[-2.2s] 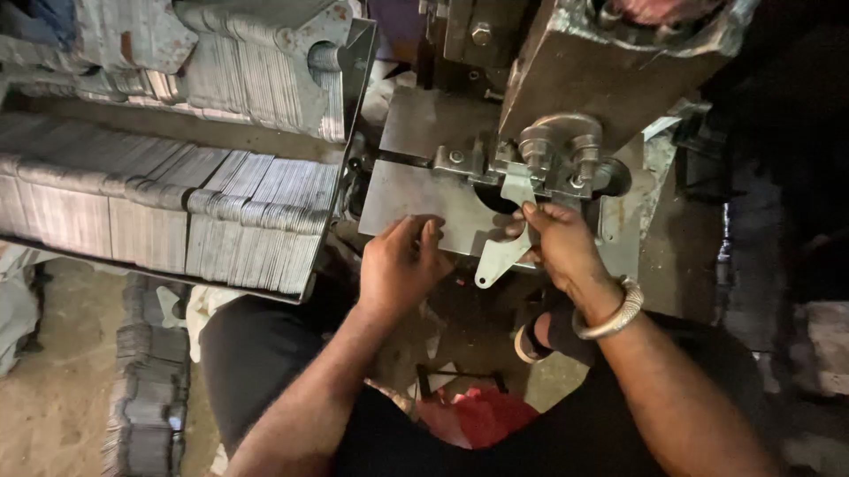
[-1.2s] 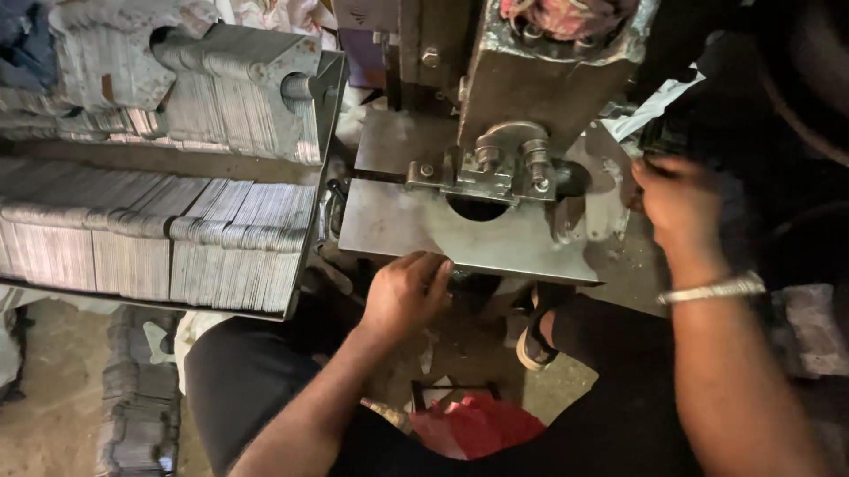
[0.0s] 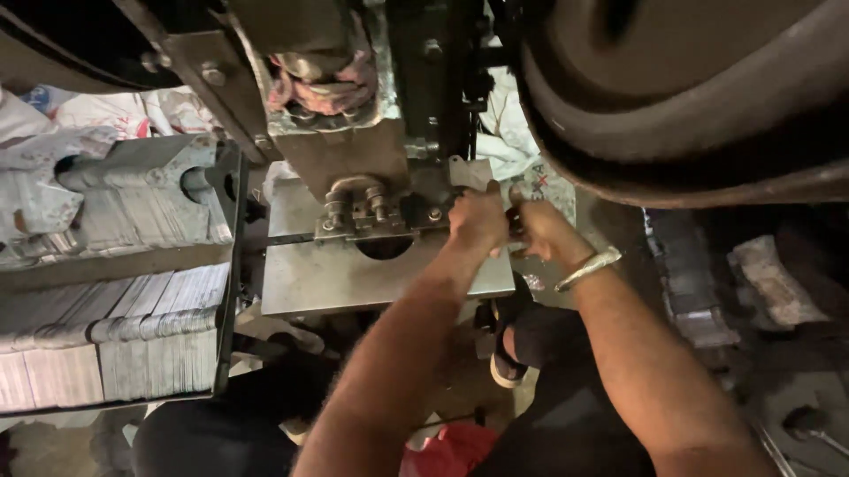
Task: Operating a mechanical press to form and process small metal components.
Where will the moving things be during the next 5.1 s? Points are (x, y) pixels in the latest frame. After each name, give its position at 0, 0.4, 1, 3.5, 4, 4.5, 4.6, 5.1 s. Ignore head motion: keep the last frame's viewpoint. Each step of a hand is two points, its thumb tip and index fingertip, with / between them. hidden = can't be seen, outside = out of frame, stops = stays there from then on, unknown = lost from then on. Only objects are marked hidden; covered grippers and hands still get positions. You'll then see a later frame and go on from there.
stack of punched metal plates: (491, 201) (491, 211) (481, 233) outside outside hidden hidden hidden
left hand: (491, 244)/(487, 218) (494, 230)/(493, 205) (482, 219)/(483, 199) unknown
right hand: (512, 185)/(502, 215) (509, 190)/(493, 213) (489, 233)/(485, 195) outside outside (689, 324)/(692, 308) (638, 316)/(639, 299) (430, 382)/(429, 355)

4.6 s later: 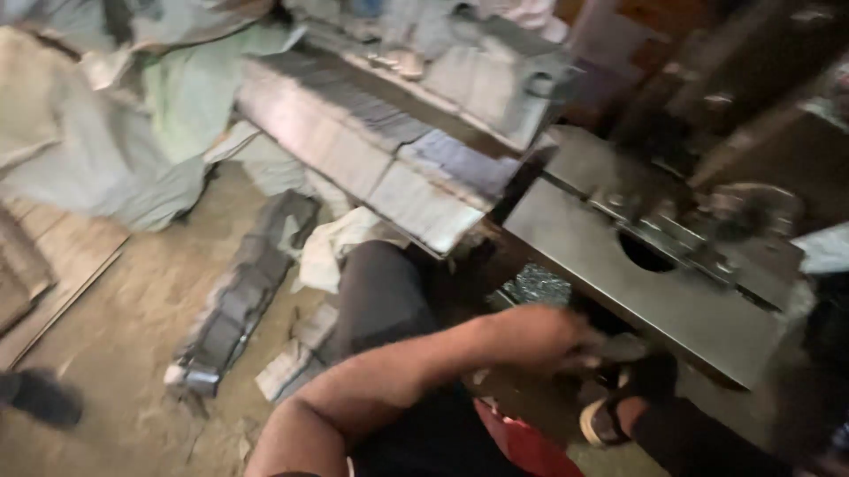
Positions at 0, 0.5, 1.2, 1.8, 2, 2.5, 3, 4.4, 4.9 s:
stack of blank metal plates: (471, 205) (471, 205) (376, 222) (379, 211) (380, 208) (381, 206) (448, 180) (457, 196) (454, 207)
left hand: (580, 364)/(594, 343) (368, 232)/(356, 191) (353, 220)/(350, 183) (378, 234)/(362, 199) (378, 229)/(344, 188) (380, 219)/(353, 191) (453, 187)/(432, 159) (468, 226)/(479, 169) (455, 234)/(447, 207)
right hand: (767, 438)/(773, 422) (517, 376)/(521, 352) (511, 379)/(517, 357) (507, 383)/(508, 353) (508, 383)/(507, 351) stops

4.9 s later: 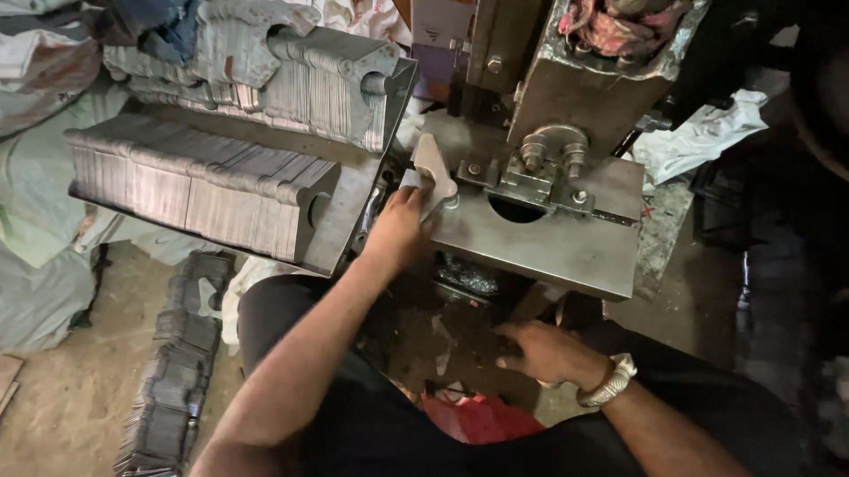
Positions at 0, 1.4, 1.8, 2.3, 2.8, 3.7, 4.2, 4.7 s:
flat notched metal plate: (438, 178) (540, 212) (542, 215) (540, 257) (535, 230) (628, 240) (619, 214) (619, 213)
left hand: (437, 218)/(426, 190) (532, 260)/(537, 234) (537, 264)/(537, 240) (452, 213)/(449, 190) (431, 218)/(433, 185) (517, 260)/(533, 237) (532, 264)/(538, 237) (525, 263)/(522, 240)
right hand: (502, 366)/(499, 327) (559, 228)/(559, 215) (546, 264)/(536, 224) (544, 242)/(535, 249) (541, 214)/(528, 223) (632, 228)/(629, 229) (624, 211)/(633, 210) (535, 261)/(525, 225)

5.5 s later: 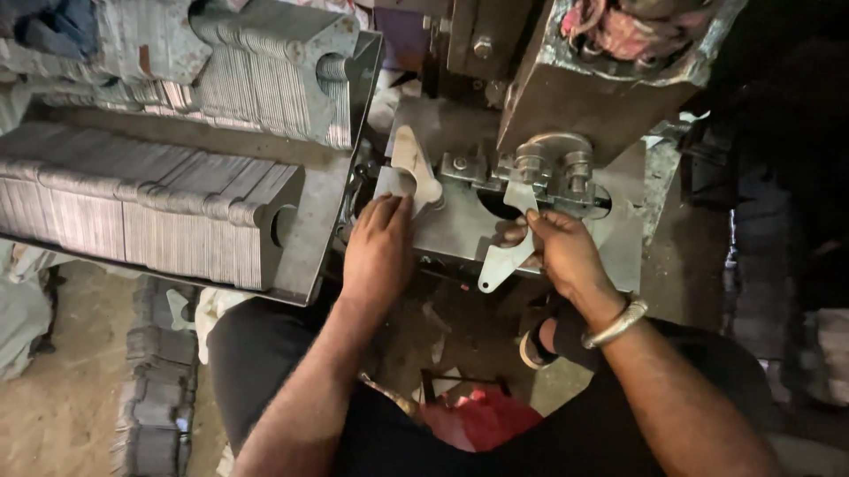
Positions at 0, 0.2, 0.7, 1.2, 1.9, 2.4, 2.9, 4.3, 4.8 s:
flat notched metal plate: (523, 232) (528, 234) (632, 234) (622, 207) (622, 210) (622, 210) (622, 210) hidden hidden
flat notched metal plate: (422, 182) (447, 187) (533, 220) (537, 223) (513, 266) (522, 225) (524, 236) (620, 209) (620, 209)
flat notched metal plate: hidden hidden hidden hidden hidden (420, 178) (498, 224) (538, 217) (519, 238)
left hand: (407, 227)/(406, 197) (432, 239)/(439, 209) (527, 274)/(531, 246) (530, 274)/(533, 244) (503, 261)/(498, 230) (412, 220)/(405, 196) (476, 271)/(483, 244) (530, 272)/(531, 247) (413, 222)/(401, 193)
right hand: (529, 215)/(517, 225) (535, 214)/(523, 223) (641, 231)/(642, 227) (636, 204)/(647, 187) (537, 271)/(525, 245) (526, 209)/(515, 220) (532, 214)/(525, 224) (542, 268)/(534, 226) (527, 220)/(515, 232)

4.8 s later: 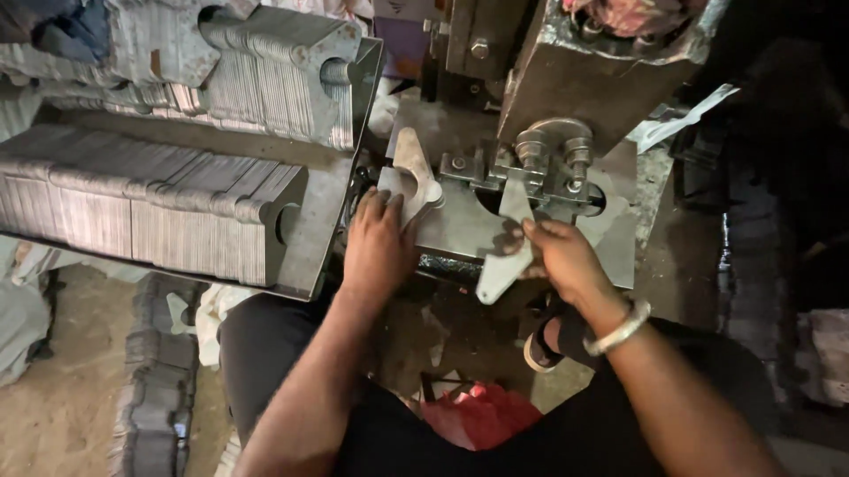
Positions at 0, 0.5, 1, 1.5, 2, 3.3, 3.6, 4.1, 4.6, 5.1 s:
flat notched metal plate: (519, 240) (519, 233) (560, 257) (613, 210) (621, 211) (621, 211) (621, 211) hidden hidden hidden
flat notched metal plate: hidden (422, 179) (527, 224) (533, 220) (532, 222) (524, 235) (547, 254) (614, 213) (615, 203) (615, 203)
flat notched metal plate: hidden hidden hidden hidden hidden (457, 193) (522, 221) (530, 219) (528, 222) (519, 260)
left hand: (414, 224)/(403, 195) (413, 220)/(410, 192) (509, 270)/(519, 247) (524, 268)/(527, 241) (525, 268)/(526, 242) (449, 240)/(453, 214) (504, 267)/(512, 241) (525, 270)/(525, 239) (523, 269)/(526, 242) (447, 227)/(440, 206)
right hand: (526, 222)/(514, 234) (524, 212)/(513, 221) (576, 243)/(571, 241) (617, 199)/(626, 193) (557, 250)/(552, 213) (529, 213)/(518, 223) (563, 242)/(557, 243) (626, 199)/(634, 196) (575, 240)/(572, 211) (526, 252)/(517, 252)

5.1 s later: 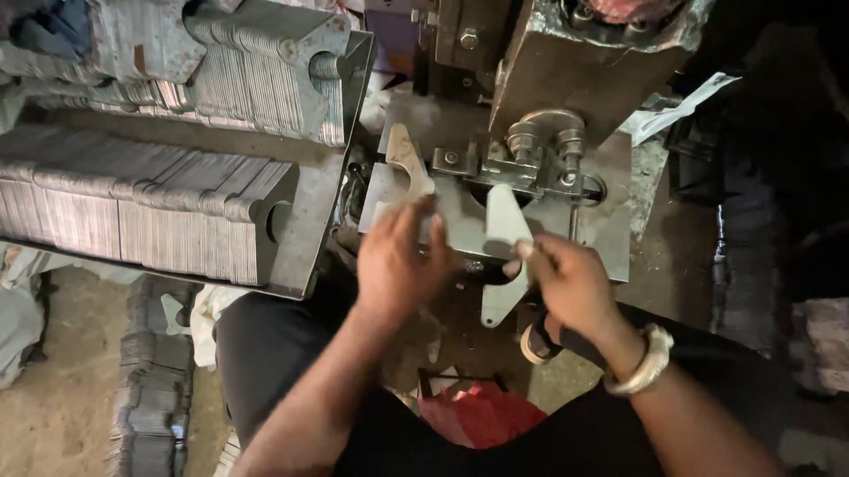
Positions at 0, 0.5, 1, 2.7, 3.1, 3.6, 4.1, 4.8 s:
flat notched metal plate: (515, 254) (514, 217) (523, 215) hidden (630, 192) (630, 192) hidden hidden
flat notched metal plate: hidden (413, 171) (503, 216) hidden (550, 251) (525, 222) (529, 222) (614, 193)
flat notched metal plate: hidden hidden hidden hidden hidden (420, 173) (499, 215) (530, 209)
left hand: (440, 222)/(432, 200) (400, 216)/(397, 188) (479, 263)/(485, 240) (530, 271)/(533, 239) (436, 217)/(421, 183) (409, 219)/(403, 192) (473, 255)/(482, 230) (526, 257)/(528, 226)
right hand: (522, 246)/(513, 245) (521, 197)/(511, 208) (532, 207)/(528, 216) unknown

